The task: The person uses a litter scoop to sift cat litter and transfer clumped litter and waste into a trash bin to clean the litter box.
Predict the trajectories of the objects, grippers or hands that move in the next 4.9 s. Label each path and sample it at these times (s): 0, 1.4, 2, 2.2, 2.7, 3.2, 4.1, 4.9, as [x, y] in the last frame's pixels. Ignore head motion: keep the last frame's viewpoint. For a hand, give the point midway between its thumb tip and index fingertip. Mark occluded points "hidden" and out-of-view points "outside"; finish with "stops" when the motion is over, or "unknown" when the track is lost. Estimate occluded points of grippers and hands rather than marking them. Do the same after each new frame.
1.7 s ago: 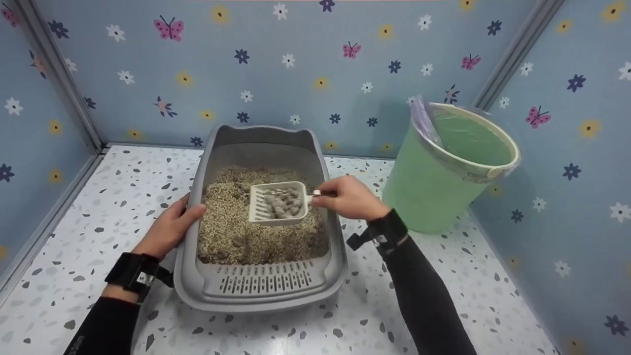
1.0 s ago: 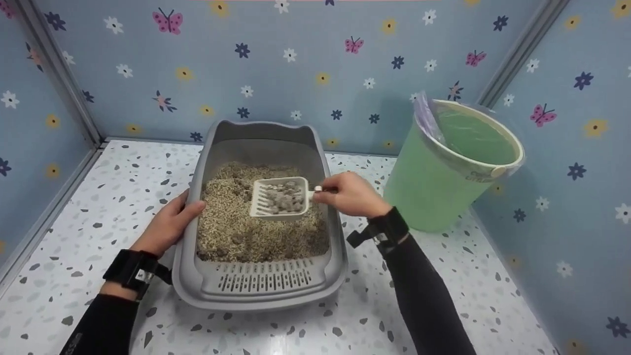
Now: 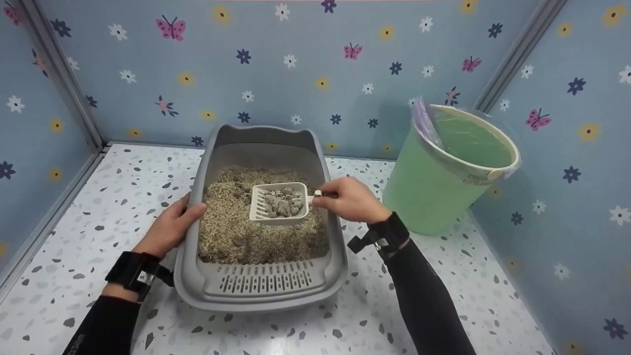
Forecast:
white slotted litter scoop: [283, 202] [401, 113] [461, 109] [461, 122] [450, 129] [445, 127] [383, 119] [257, 208]
right hand: [307, 201] [423, 127] [473, 126] [470, 136] [464, 145] [471, 137] [406, 132] [285, 190]

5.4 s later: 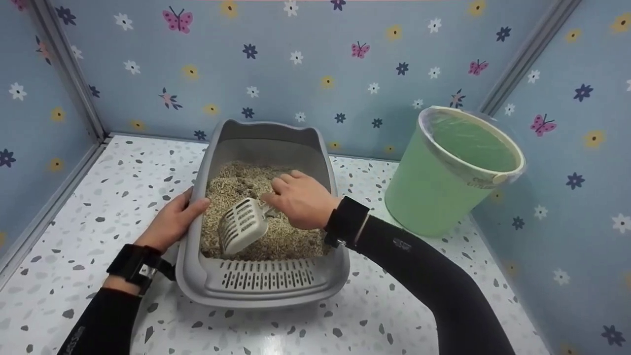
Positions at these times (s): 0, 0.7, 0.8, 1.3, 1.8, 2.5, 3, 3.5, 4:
white slotted litter scoop: [245, 224] [257, 218] [265, 213] [272, 211] [277, 209] [300, 219] [303, 203] [304, 202] [303, 197]
right hand: [264, 198] [273, 188] [278, 183] [282, 181] [281, 179] [305, 177] [299, 159] [298, 156] [297, 152]

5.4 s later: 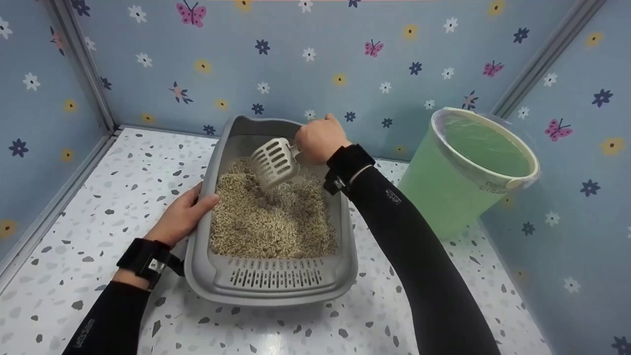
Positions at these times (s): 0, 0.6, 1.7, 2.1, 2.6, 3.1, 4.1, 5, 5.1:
white slotted litter scoop: [275, 163] [253, 165] [275, 161] [279, 179] [297, 167] [296, 163] [320, 186] [304, 178] [308, 180]
right hand: [295, 150] [275, 168] [293, 166] [300, 178] [317, 164] [304, 149] [316, 151] [302, 148] [306, 148]

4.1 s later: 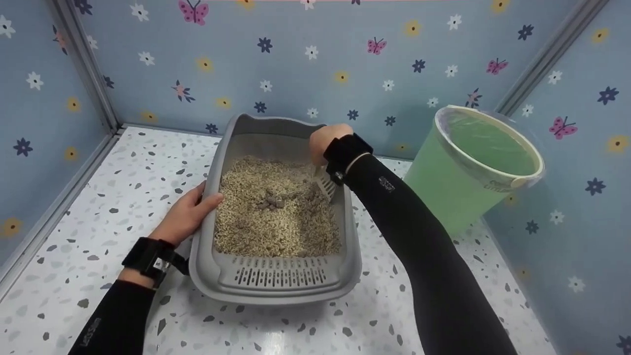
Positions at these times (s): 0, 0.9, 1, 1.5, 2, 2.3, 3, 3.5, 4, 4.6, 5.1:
white slotted litter scoop: [323, 184] [307, 177] [311, 179] [319, 185] [312, 187] [302, 189] [297, 191] [283, 195] [267, 197] [260, 198] [256, 196]
right hand: [319, 149] [305, 147] [309, 147] [325, 149] [319, 161] [309, 166] [306, 174] [296, 183] [283, 187] [276, 188] [273, 189]

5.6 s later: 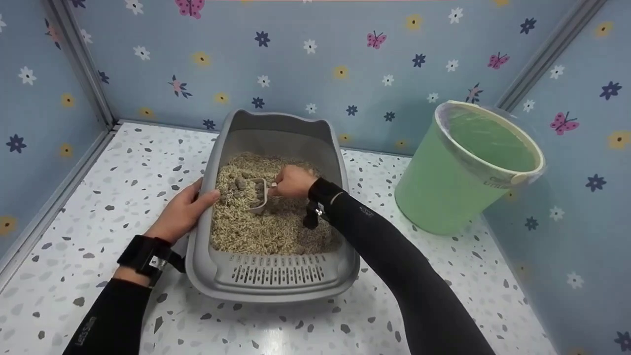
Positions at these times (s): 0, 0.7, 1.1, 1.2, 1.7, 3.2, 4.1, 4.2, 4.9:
white slotted litter scoop: [252, 195] [249, 199] [245, 203] stops

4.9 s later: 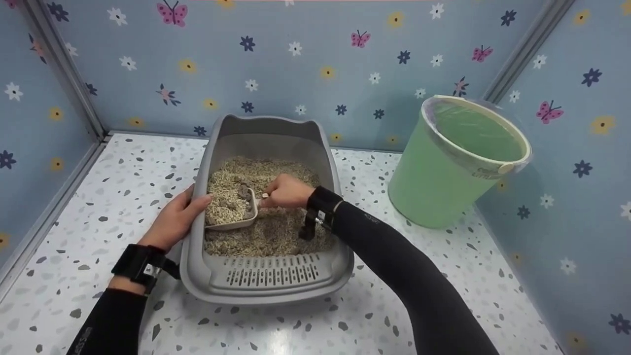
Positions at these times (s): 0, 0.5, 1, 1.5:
white slotted litter scoop: [235, 209] [233, 209] [241, 190] [258, 172]
right hand: [263, 198] [262, 197] [273, 186] [287, 177]

